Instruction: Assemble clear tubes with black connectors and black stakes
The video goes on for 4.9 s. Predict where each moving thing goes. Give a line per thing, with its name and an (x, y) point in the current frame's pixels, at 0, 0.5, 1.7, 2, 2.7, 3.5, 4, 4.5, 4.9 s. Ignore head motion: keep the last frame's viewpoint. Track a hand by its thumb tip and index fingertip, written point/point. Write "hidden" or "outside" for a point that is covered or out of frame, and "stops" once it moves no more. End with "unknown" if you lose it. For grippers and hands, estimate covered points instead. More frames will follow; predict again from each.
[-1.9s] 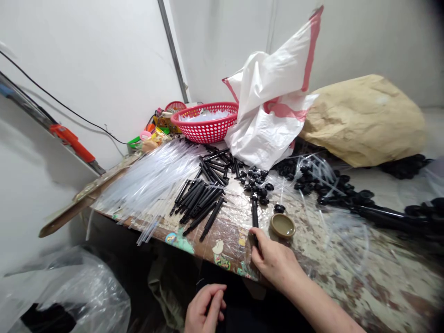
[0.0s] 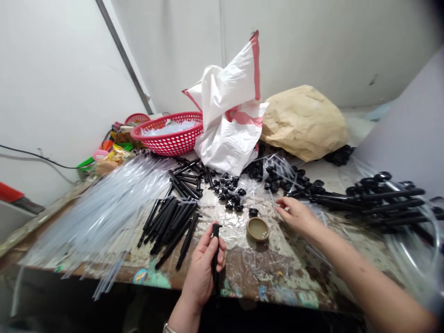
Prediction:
black plastic stake: (215, 258) (216, 255) (222, 265) (220, 262) (214, 266) (208, 263) (211, 260) (157, 225) hidden
short clear tube: hidden (291, 215) (264, 224) (263, 223) (241, 231) (238, 236) (234, 232) (184, 202) (187, 204)
left hand: (216, 238)/(215, 223) (218, 238)/(216, 222) (229, 250)/(227, 229) (228, 249)/(226, 228) (223, 246)/(228, 237) (221, 244)/(227, 245) (217, 244)/(214, 228) (169, 201)/(163, 193) (217, 225)/(214, 214)
right hand: (277, 207)/(275, 204) (291, 216)/(293, 217) (267, 219)/(264, 224) (265, 222)/(264, 230) (241, 235)/(236, 235) (231, 236)/(234, 246) (250, 222)/(243, 221) (292, 227)/(285, 229) (298, 219)/(292, 223)

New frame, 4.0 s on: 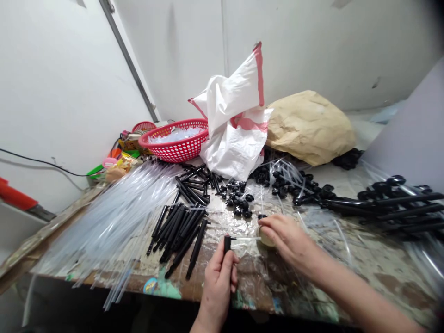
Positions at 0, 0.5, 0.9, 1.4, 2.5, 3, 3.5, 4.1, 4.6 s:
black plastic stake: (227, 268) (169, 232) hidden hidden hidden hidden hidden hidden hidden
short clear tube: (246, 240) (195, 208) stops
left hand: (231, 252)/(226, 235) (181, 208)/(175, 200) (230, 232)/(227, 220) unknown
right hand: (265, 229)/(257, 228) (309, 234)/(301, 237) (314, 226)/(307, 230) (294, 200)/(289, 194) (281, 178)/(277, 178) (263, 248)/(260, 255) unknown

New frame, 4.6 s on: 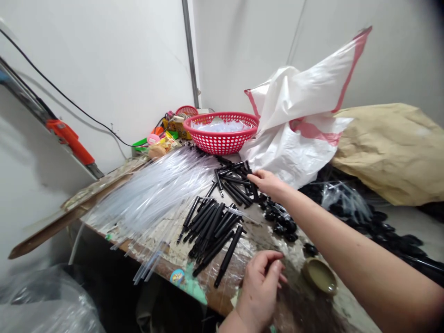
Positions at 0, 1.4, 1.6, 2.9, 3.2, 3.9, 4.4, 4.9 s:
black plastic stake: (250, 176) (288, 297) (288, 295) (287, 294) (286, 294) (286, 294) (286, 299) (280, 295)
short clear tube: hidden (375, 263) (370, 265) (321, 270) (319, 270) (316, 269) (317, 276) (304, 263)
left hand: (278, 263)/(283, 257) (297, 270)/(293, 253) (298, 270)/(293, 253) (296, 271)/(296, 262) (296, 272)/(297, 261) (296, 273)/(298, 262) (301, 276)/(307, 294) (282, 269)/(280, 251)
right hand: (246, 178)/(248, 183) (372, 262)/(367, 263) (380, 263)/(370, 264) (327, 277)/(318, 278) (323, 276)/(316, 278) (318, 276)/(310, 280) (312, 275)/(315, 291) (325, 269)/(309, 261)

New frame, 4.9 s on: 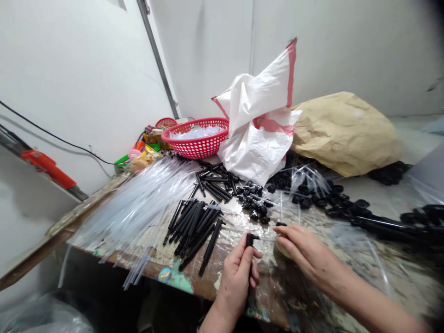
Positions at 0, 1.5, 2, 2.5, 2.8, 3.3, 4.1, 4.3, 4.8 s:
black plastic stake: hidden (278, 243) (258, 267) (258, 266) (257, 266) (259, 264) (257, 270) stops
short clear tube: hidden hidden hidden hidden hidden (363, 268) (298, 240) (298, 239) (278, 240)
left hand: (249, 247)/(250, 234) (268, 247)/(266, 224) (263, 243)/(260, 238) (264, 243)/(261, 241) (262, 243)/(260, 241) (263, 242)/(262, 242) (263, 248)/(260, 232) (263, 248)/(260, 233) (259, 247)/(264, 252)
right hand: (281, 239)/(273, 236) (283, 243)/(272, 240) (335, 228)/(327, 229) (317, 222)/(315, 224) (333, 224)/(330, 226) (366, 273)/(360, 275) (299, 239)/(300, 245) (297, 240)/(300, 246) (283, 243)/(277, 243)

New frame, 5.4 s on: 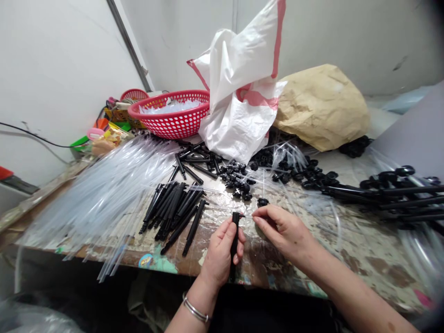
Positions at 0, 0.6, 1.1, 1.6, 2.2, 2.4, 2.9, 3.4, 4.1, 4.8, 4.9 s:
black plastic stake: (234, 246) (236, 247) (237, 246) (166, 208) hidden hidden hidden hidden hidden hidden hidden
short clear tube: (255, 216) (257, 222) (258, 223) (190, 186) hidden hidden hidden hidden hidden hidden hidden
round black connector: hidden hidden hidden hidden hidden (304, 175) (284, 204) (238, 227) (232, 223) stops
left hand: (237, 224)/(243, 225) (241, 225)/(247, 241) (242, 227)/(248, 240) (175, 190)/(176, 191) (233, 217)/(228, 205) (239, 223)/(236, 213) (242, 226)/(240, 212) (245, 227)/(240, 215) (228, 220)/(232, 211) (233, 222)/(232, 210) (232, 222)/(232, 209)
right hand: (258, 218)/(254, 220) (255, 222)/(258, 234) (254, 222)/(251, 230) (309, 228)/(298, 229) (305, 180)/(299, 180) (303, 179)/(300, 178) (287, 198)/(280, 196) (288, 225)/(277, 219) (314, 223)/(307, 222) (299, 183)/(296, 187) (303, 180)/(300, 184)

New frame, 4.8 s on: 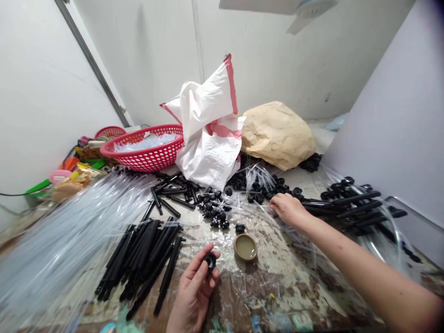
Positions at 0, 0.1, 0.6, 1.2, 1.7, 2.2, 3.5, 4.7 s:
round black connector: (210, 262) (209, 262) (210, 261) (211, 261) (212, 262) (211, 266) (211, 269) (246, 188)
short clear tube: (272, 203) (271, 201) (267, 197) (262, 240) (258, 248) (226, 262) (225, 261) (250, 175)
left hand: (207, 263)/(207, 247) (206, 263)/(208, 247) (207, 260)/(209, 246) (207, 259)/(210, 248) (212, 265)/(213, 249) (207, 267)/(212, 253) (204, 262)/(212, 257) (210, 260)/(213, 250)
right hand: (271, 205)/(270, 209) (274, 202)/(272, 206) (277, 198)/(273, 202) (268, 239)/(262, 240) (261, 241)/(261, 246) (233, 263)/(227, 262) (223, 257)/(218, 261) (245, 183)/(245, 188)

